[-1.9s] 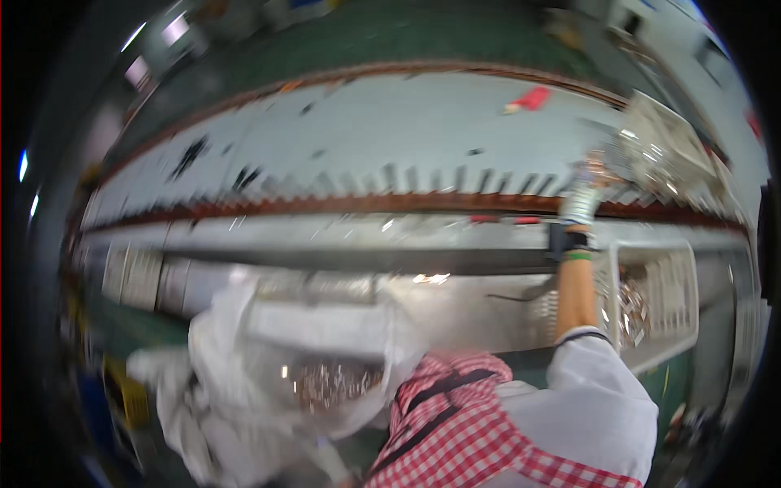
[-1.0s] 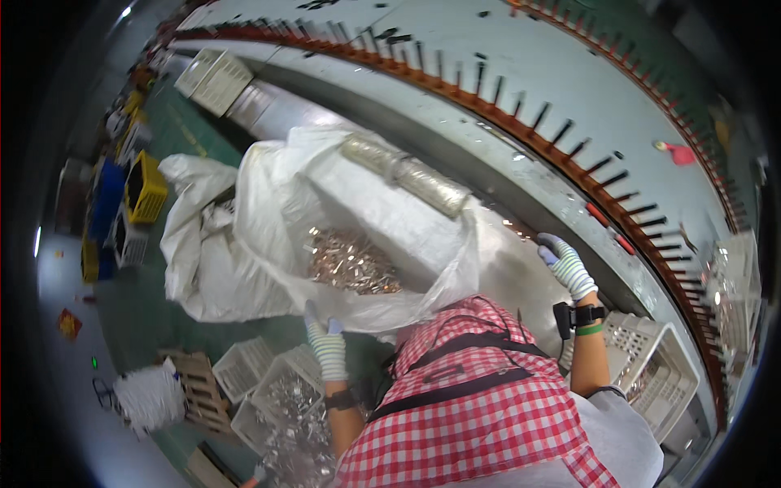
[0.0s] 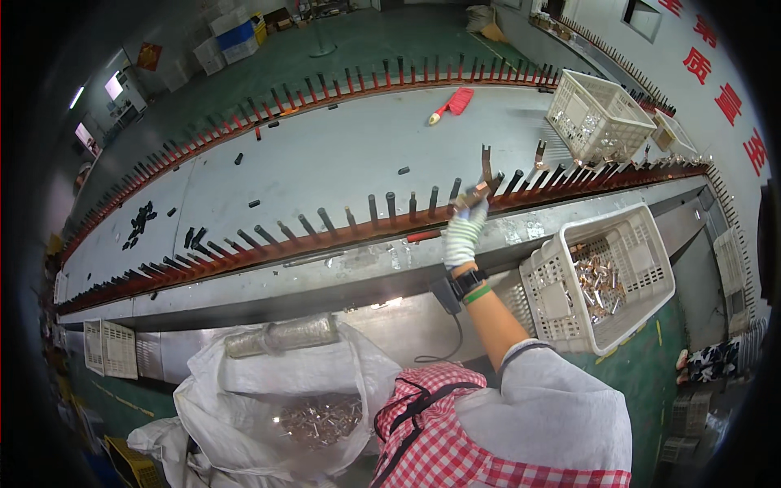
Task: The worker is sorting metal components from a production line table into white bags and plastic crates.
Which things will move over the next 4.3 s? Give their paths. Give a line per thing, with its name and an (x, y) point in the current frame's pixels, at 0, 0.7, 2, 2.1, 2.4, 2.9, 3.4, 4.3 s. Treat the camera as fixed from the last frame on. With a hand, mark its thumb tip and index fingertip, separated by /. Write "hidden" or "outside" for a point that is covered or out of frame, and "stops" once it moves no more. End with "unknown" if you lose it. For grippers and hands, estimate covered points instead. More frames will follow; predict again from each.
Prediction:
bunch of copper forked metal parts: (478, 193) (516, 192) hidden hidden hidden hidden hidden hidden
bunch of copper forked metal parts: hidden hidden hidden hidden hidden (486, 164) (502, 168) (508, 163)
right hand: (462, 199)/(474, 188) (496, 192)/(500, 185) (374, 386)/(360, 380) (376, 375)/(363, 368) (429, 296)/(422, 289) (472, 179)/(475, 170) (488, 167)/(496, 163) (497, 175)/(500, 175)

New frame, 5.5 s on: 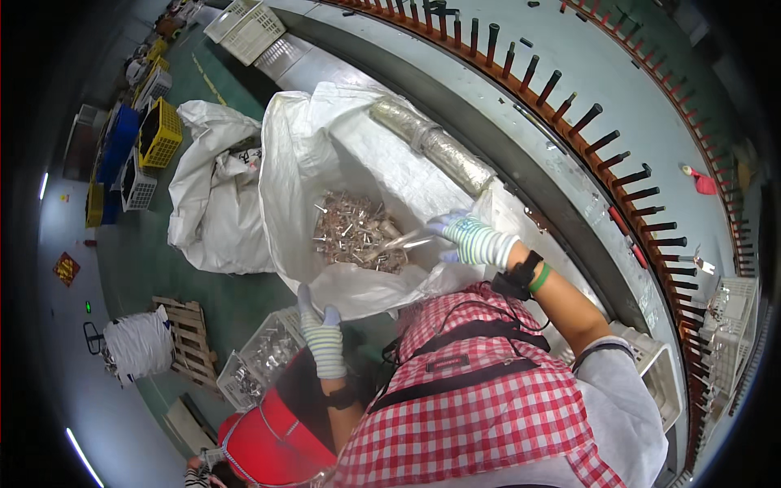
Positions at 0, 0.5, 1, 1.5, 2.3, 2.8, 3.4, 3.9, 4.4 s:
bunch of copper forked metal parts: hidden hidden (671, 193) (683, 217) (681, 221) (677, 256) (429, 220) hidden hidden
left hand: (329, 310)/(306, 288) (326, 300)/(302, 271) (331, 285)/(310, 258) (337, 280)/(315, 252) (338, 271)/(317, 243) (340, 279)/(317, 254) (327, 299)/(307, 274) (334, 305)/(311, 274) (342, 308)/(317, 275)
right hand: (448, 241)/(436, 221) (572, 222)/(570, 213) (657, 187)/(664, 183) (677, 213)/(682, 213) (672, 212)/(676, 206) (668, 240)/(675, 246) (467, 228)/(462, 212) (589, 241)/(586, 232) (669, 227)/(674, 226)

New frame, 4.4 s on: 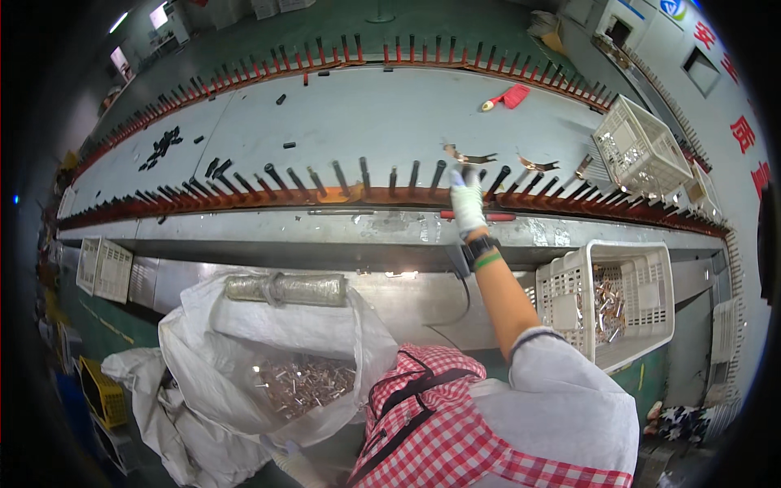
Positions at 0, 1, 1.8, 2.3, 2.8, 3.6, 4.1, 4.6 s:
bunch of copper forked metal parts: (469, 156) (511, 184) (511, 188) (407, 219) hidden hidden hidden hidden
bunch of copper forked metal parts: hidden hidden hidden hidden hidden (514, 168) (553, 194) (505, 207)
left hand: (292, 445)/(262, 435) (293, 441)/(262, 431) (290, 441)/(263, 435) (298, 451)/(273, 443) (308, 449)/(280, 443) (314, 449)/(283, 443) stops
right hand: (452, 175)/(459, 168) (512, 180)/(520, 171) (490, 187)/(494, 184) (386, 255)/(376, 239) (423, 264)/(416, 260) (495, 166)/(496, 159) (538, 191)/(545, 190) (490, 200)/(493, 195)

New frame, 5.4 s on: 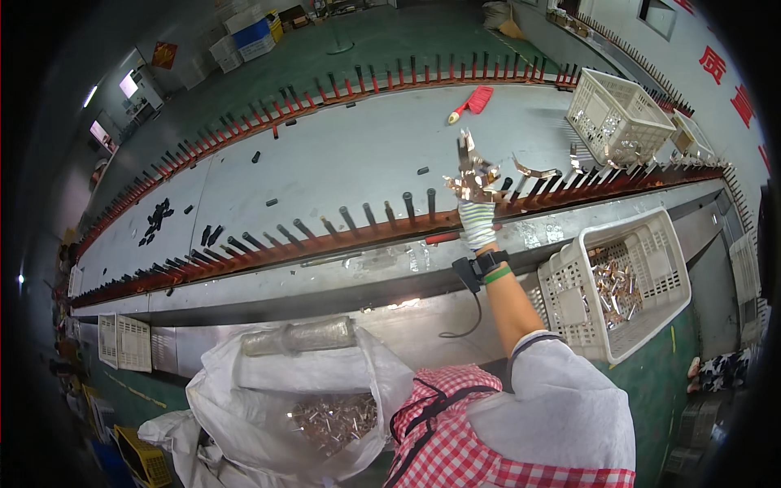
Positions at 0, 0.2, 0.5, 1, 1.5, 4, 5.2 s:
bunch of copper forked metal parts: (473, 177) (507, 190) (456, 188) (330, 411) hidden hidden hidden
left hand: (325, 478)/(300, 473) (327, 475)/(301, 471) (325, 480)/(300, 476) (339, 487)/(311, 485) outside/(323, 486) outside/(330, 486) (351, 480)/(321, 475)
right hand: (462, 191)/(466, 182) (484, 209)/(489, 208) (464, 205)/(471, 197) (367, 396)/(346, 388) (444, 256)/(439, 241) (409, 369)/(393, 365) (541, 181)/(544, 177)

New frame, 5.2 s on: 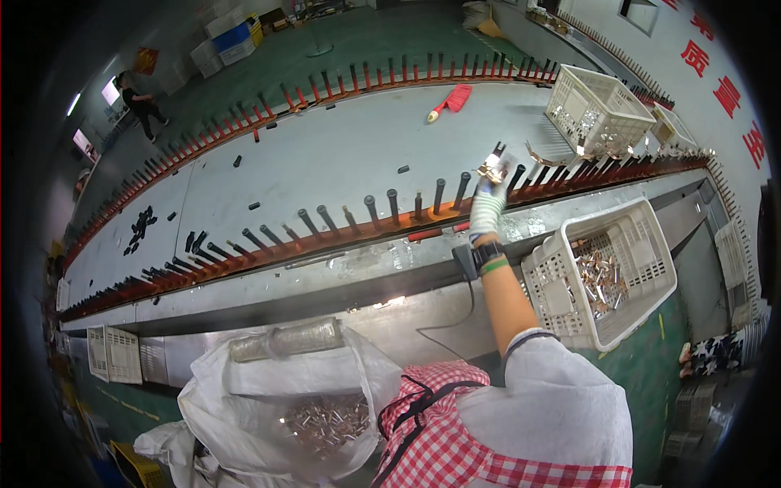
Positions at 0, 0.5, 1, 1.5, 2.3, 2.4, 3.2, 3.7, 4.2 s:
bunch of copper forked metal parts: (493, 166) (510, 166) (548, 190) (548, 165) (329, 403) (330, 414) hidden hidden hidden
left hand: (322, 479)/(294, 475) (318, 475)/(291, 469) (318, 473)/(291, 468) (316, 474)/(289, 469) (336, 487)/(311, 487) (336, 487)/(311, 487) (348, 487)/(321, 487) (354, 487)/(332, 482) (362, 483)/(334, 483)
right hand: (486, 177)/(491, 173) (505, 169)/(513, 164) (538, 180)/(540, 179) (533, 158)/(541, 154) (339, 376)/(322, 373) (341, 392)/(322, 390) (483, 349)/(483, 315) (483, 352)/(488, 317) (455, 287)/(454, 283)

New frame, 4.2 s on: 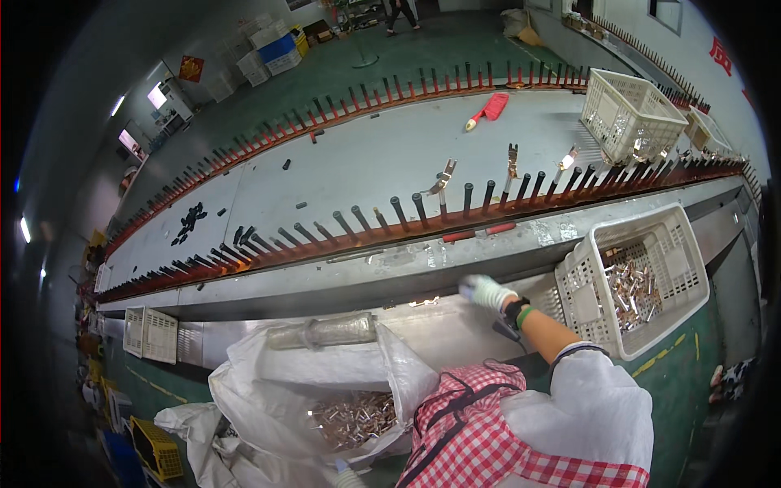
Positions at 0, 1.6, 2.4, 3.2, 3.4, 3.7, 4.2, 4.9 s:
bunch of copper forked metal parts: (443, 178) (524, 180) (514, 164) hidden hidden hidden hidden hidden
bunch of copper forked metal parts: hidden hidden hidden (521, 171) (521, 171) (521, 171) (533, 167) (582, 183)
left hand: (342, 459)/(320, 457) (341, 460)/(317, 456) (344, 467)/(321, 462) (365, 473)/(341, 470) (368, 472)/(343, 471) (365, 464)/(336, 460) (362, 460)/(334, 454) (359, 456)/(333, 451)
right hand: (464, 289)/(465, 285) (495, 208)/(495, 199) (511, 186)/(508, 177) (432, 334)/(426, 329) (469, 262)/(465, 258) (504, 193)/(510, 183) (521, 175)/(527, 167) (562, 194)/(567, 193)

